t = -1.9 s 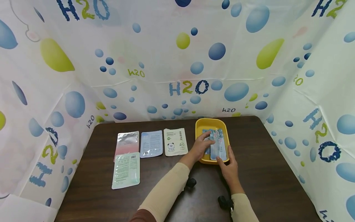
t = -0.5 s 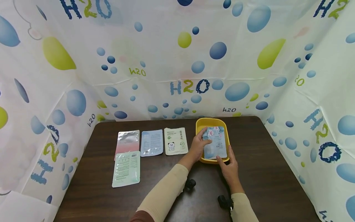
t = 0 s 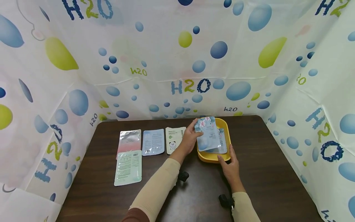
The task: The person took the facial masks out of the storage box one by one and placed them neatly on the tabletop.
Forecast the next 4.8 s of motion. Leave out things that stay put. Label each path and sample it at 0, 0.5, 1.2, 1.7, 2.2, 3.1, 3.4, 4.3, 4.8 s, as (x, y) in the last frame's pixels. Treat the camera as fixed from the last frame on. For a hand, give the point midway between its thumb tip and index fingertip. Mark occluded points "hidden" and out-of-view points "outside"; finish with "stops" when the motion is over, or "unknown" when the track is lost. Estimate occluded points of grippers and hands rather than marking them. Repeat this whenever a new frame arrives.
light blue floral facial mask packet: (208, 134) (203, 131) (184, 129) (169, 132) (159, 141) (158, 158) (157, 159) (156, 161) (155, 162)
left hand: (196, 125) (189, 122) (172, 118) (158, 119) (149, 129) (151, 147) (151, 152) unknown

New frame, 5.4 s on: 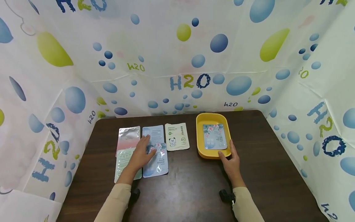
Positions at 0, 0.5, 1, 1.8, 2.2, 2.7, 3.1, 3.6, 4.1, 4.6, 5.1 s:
left hand: (149, 143) (159, 130) (181, 119) (198, 121) (203, 124) (204, 126) (205, 126) (205, 127) (209, 129) stops

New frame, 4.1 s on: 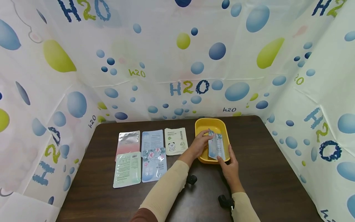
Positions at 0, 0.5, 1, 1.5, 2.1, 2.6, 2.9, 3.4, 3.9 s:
light blue floral facial mask packet: (217, 146) (215, 145) (215, 145) (211, 139) (201, 132) (190, 130) (183, 134) (179, 151) (180, 160)
left hand: (208, 133) (209, 135) (208, 135) (201, 128) (190, 122) (177, 119) (168, 124) (167, 141) (172, 153)

